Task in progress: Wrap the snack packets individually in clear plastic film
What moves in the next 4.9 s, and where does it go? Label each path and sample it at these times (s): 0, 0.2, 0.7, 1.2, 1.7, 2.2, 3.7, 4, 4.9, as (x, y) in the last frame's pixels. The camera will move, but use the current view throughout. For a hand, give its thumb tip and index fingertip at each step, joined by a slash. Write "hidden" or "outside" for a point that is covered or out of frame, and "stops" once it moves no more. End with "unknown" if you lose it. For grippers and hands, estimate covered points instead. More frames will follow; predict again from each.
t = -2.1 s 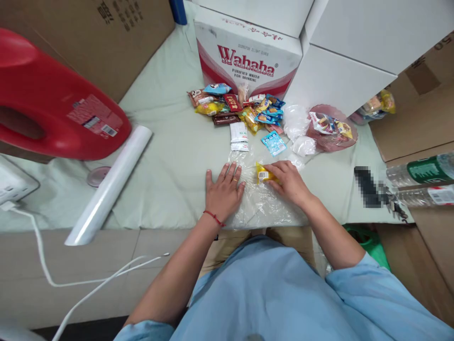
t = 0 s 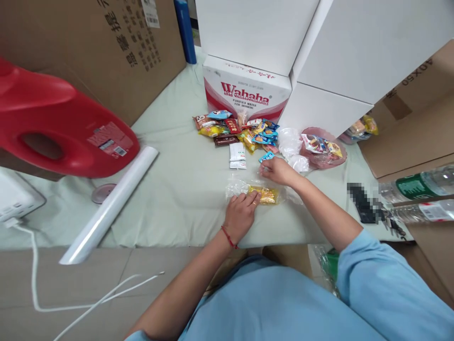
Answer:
yellow snack packet: (264, 195) (259, 198) (259, 196) (263, 190) (260, 190) (250, 193) (320, 137) (325, 137) (348, 145)
clear plastic film sheet: (261, 190) (256, 193) (257, 196) (266, 188) (268, 189) (250, 193) (320, 137) (325, 137) (348, 145)
pink bowl of wrapped snacks: (323, 149) (323, 149) (323, 149) (323, 149) (323, 149) (323, 149) (323, 149) (323, 149) (343, 153)
left hand: (254, 205)/(262, 197) (252, 203)/(260, 200) (236, 190)/(230, 190) (273, 202)/(277, 195) (266, 209)/(275, 199) (266, 215)/(273, 202) (230, 220)/(238, 217) stops
right hand: (263, 174)/(260, 173) (263, 199)/(250, 191) (263, 206)/(250, 204) (274, 218)/(266, 214) (283, 194)/(283, 196) (256, 187)/(250, 190) (323, 121)/(323, 133) (335, 132)/(331, 139) (341, 169)/(340, 166)

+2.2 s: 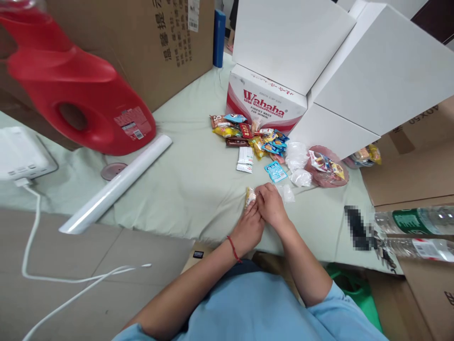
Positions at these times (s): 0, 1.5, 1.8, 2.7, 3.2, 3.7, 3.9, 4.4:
yellow snack packet: (251, 197) (325, 156) (329, 157) (350, 169) stops
clear plastic film sheet: (252, 197) (325, 156) (329, 157) (350, 169) stops
clear plastic film sheet: (286, 192) (286, 192) (286, 192) (286, 192) (323, 199) (271, 189) (268, 184) (272, 182)
pink bowl of wrapped snacks: (327, 167) (327, 167) (327, 167) (346, 175) stops
left hand: (262, 222)/(271, 211) (228, 220)/(236, 218) (228, 220)/(236, 219) (228, 219)/(235, 219) (229, 220)/(236, 219) (267, 183)/(260, 188) (263, 182)/(255, 186) (260, 179)/(251, 182)
right hand: (258, 192)/(252, 195) (331, 142)/(329, 153) (340, 154)/(336, 160) (341, 190)/(340, 187) (313, 199)/(315, 196) (275, 185)/(272, 179) (274, 188)/(277, 178) (285, 183)/(285, 181)

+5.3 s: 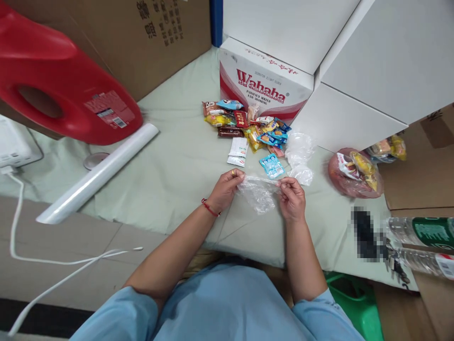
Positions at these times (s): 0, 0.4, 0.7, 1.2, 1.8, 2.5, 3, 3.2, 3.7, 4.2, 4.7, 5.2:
yellow snack packet: (253, 137) (253, 137) (253, 137) (253, 137) (253, 137) (253, 137) (253, 137) (253, 137) (253, 137) (253, 137) (252, 136) (273, 195)
clear plastic film sheet: (260, 192) (262, 186) (263, 184) (266, 192) (264, 206) (254, 211) (249, 204) (250, 203) (253, 205) (259, 208) (255, 210) (255, 210)
left hand: (247, 176)/(240, 182) (244, 173)/(238, 176) (244, 176)/(239, 174) (234, 176)/(236, 175) (263, 189)/(253, 186) (237, 203)/(238, 196) (218, 179)/(214, 183) (220, 176)/(212, 176) (216, 195)/(223, 188) (228, 205)/(233, 189) (232, 217)/(234, 190) (233, 220)/(233, 190)
right hand: (281, 184)/(281, 182) (292, 185)/(294, 182) (301, 186)/(303, 181) (304, 202)/(306, 199) (270, 235)/(261, 228) (270, 196)/(270, 198) (280, 207)/(280, 213) (284, 207)/(281, 211) (285, 203)/(280, 209) (297, 205)/(301, 201) (257, 143)/(262, 141) (274, 187)/(273, 191)

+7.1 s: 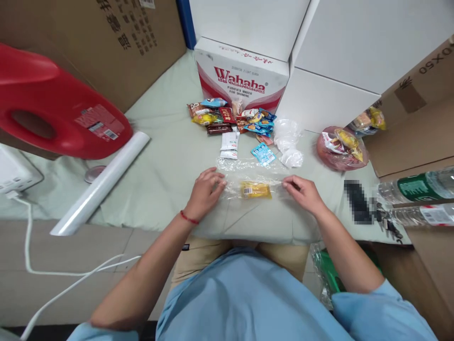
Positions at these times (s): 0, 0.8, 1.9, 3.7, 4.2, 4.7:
yellow snack packet: (255, 190) (255, 189) (255, 186) hidden (348, 155) (341, 151)
clear plastic film sheet: (254, 182) (251, 184) (262, 186) hidden (348, 155) (341, 151)
left hand: (223, 182)/(223, 187) (251, 201)/(260, 189) (256, 190)/(260, 186) (222, 210)/(228, 206) stops
right hand: (283, 186)/(280, 187) (255, 166)/(252, 165) (260, 205)/(249, 203) unknown

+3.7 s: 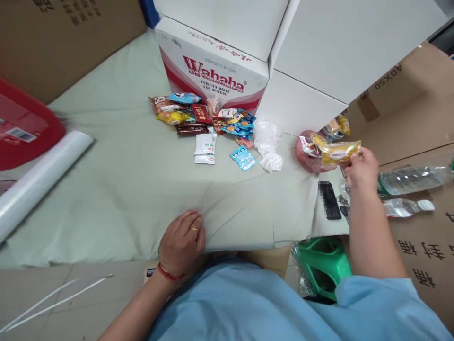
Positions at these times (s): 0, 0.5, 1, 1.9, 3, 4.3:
clear plastic film sheet: (272, 162) (272, 162) (272, 162) (234, 174) (227, 180) (236, 183)
left hand: (199, 225)/(206, 219) (199, 224)/(206, 219) (199, 225)/(207, 219) (230, 182)/(226, 178) (229, 181)/(225, 187) (222, 184)/(212, 177)

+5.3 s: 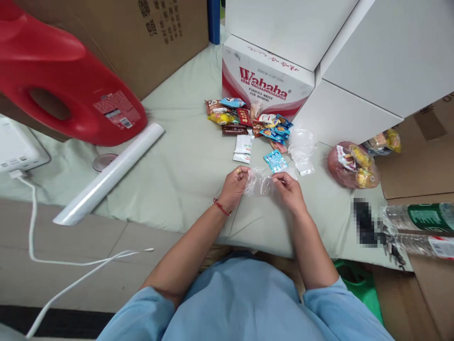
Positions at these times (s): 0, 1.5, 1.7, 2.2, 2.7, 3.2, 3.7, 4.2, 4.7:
clear plastic film sheet: (260, 183) (266, 187) (275, 178) (267, 191) (256, 183) (261, 177) (261, 183) (268, 187) (265, 188)
left hand: (256, 173)/(250, 174) (263, 183)/(264, 179) (263, 190)/(265, 180) (268, 193)/(267, 185) (256, 173)/(251, 176) (246, 167)/(240, 170) (245, 170)/(241, 172) (244, 167)/(238, 170) (244, 166)/(237, 169)

